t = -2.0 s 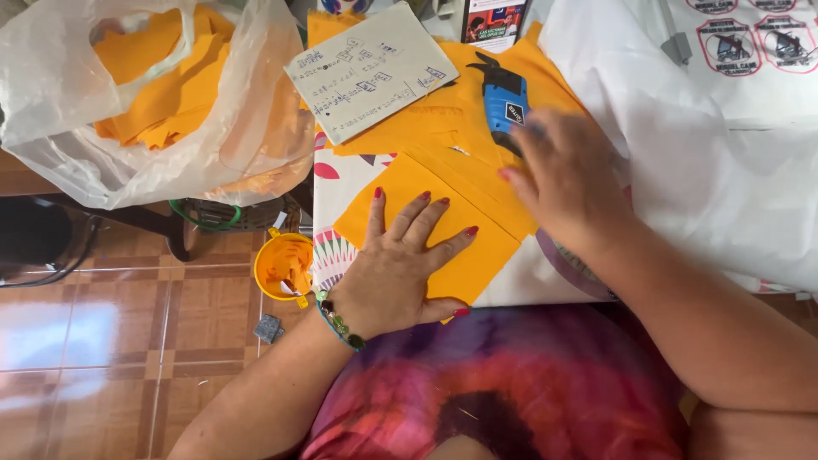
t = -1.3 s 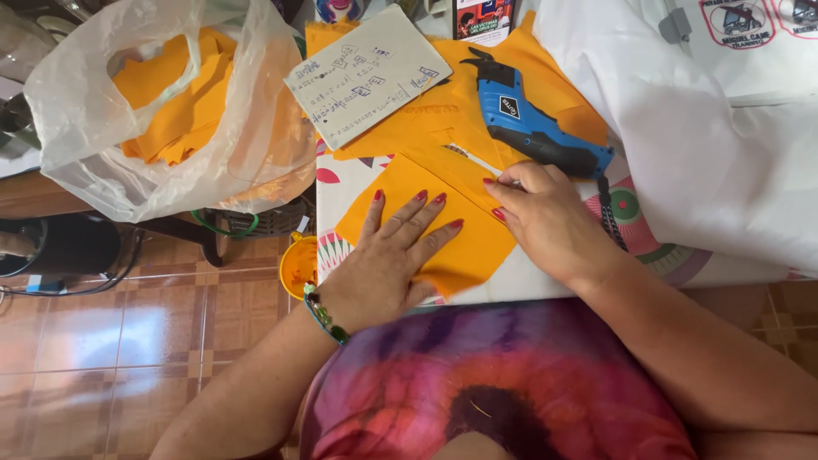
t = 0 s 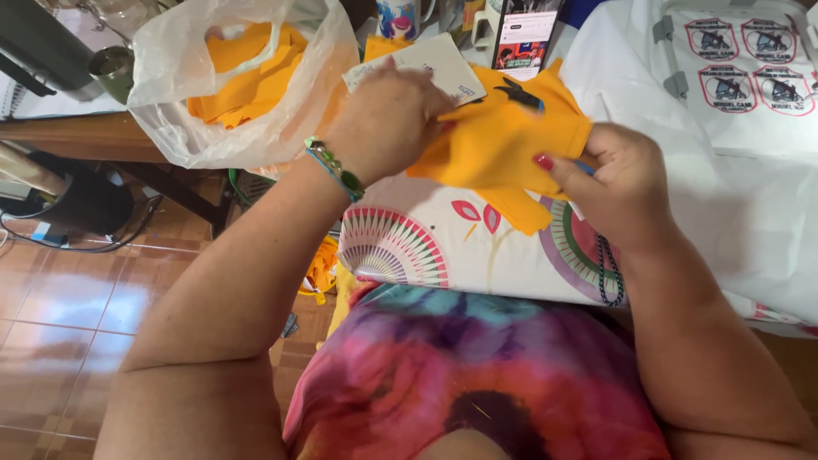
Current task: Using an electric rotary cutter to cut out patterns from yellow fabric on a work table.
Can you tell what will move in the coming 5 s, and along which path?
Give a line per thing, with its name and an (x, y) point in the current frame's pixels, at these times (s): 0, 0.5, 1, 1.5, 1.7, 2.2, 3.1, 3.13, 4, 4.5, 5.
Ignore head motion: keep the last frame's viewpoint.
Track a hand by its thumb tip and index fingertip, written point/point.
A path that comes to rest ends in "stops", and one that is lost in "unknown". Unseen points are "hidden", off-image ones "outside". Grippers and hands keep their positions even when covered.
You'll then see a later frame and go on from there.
yellow fabric rectangle: (498, 147) (506, 166) (520, 153) (517, 114) outside outside hidden hidden hidden hidden hidden
narrow yellow fabric strip: (511, 204) (511, 204) (511, 204) (511, 204) (511, 204) (511, 204) (490, 219) (484, 219) (301, 237) (308, 264) (311, 264)
left hand: (453, 127)/(459, 123) (450, 142)/(445, 147) (465, 143)/(442, 144) (455, 98)/(443, 114) outside outside (487, 231)/(503, 197) (481, 231)/(496, 200) (298, 245)/(298, 252) (300, 266)/(311, 273) (331, 296)/(329, 297)
right hand: (551, 148)/(556, 134) (535, 164)/(567, 173) (567, 157)/(572, 146) (579, 108)/(577, 104) outside outside (509, 250)/(499, 226) (507, 253)/(494, 229) (436, 265)/(432, 194) (417, 268)/(409, 204) (406, 273)/(380, 239)

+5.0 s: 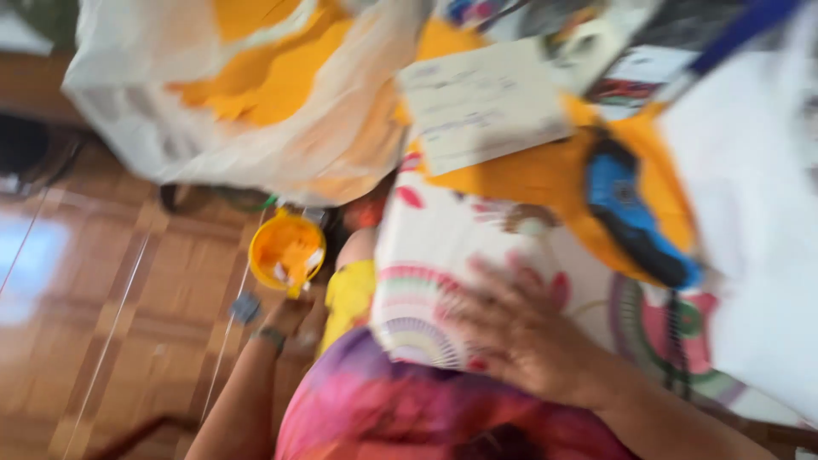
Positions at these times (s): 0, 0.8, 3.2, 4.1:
left hand: (315, 299)/(310, 298) (436, 267)/(442, 252) unknown
right hand: (473, 363)/(443, 314) (620, 373)/(608, 340) (570, 197)/(546, 176) (602, 363)/(578, 338)

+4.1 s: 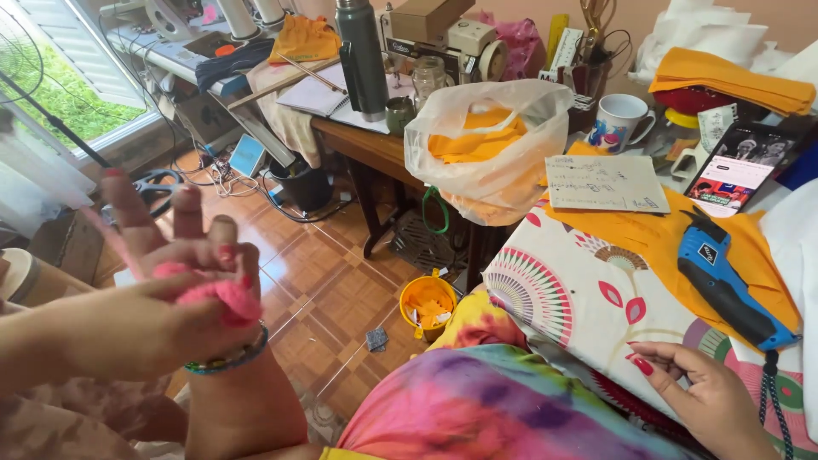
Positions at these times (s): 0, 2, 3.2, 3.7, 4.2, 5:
small pink cloth item: (217, 295) (471, 312) hidden hidden hidden hidden
left hand: (206, 309)/(233, 283) (358, 299)/(363, 283) (202, 159)/(187, 109) (251, 160)/(237, 111) (376, 242)/(399, 212) (594, 329)/(562, 316)
right hand: (647, 367)/(633, 348) (466, 299)/(470, 294) outside unknown

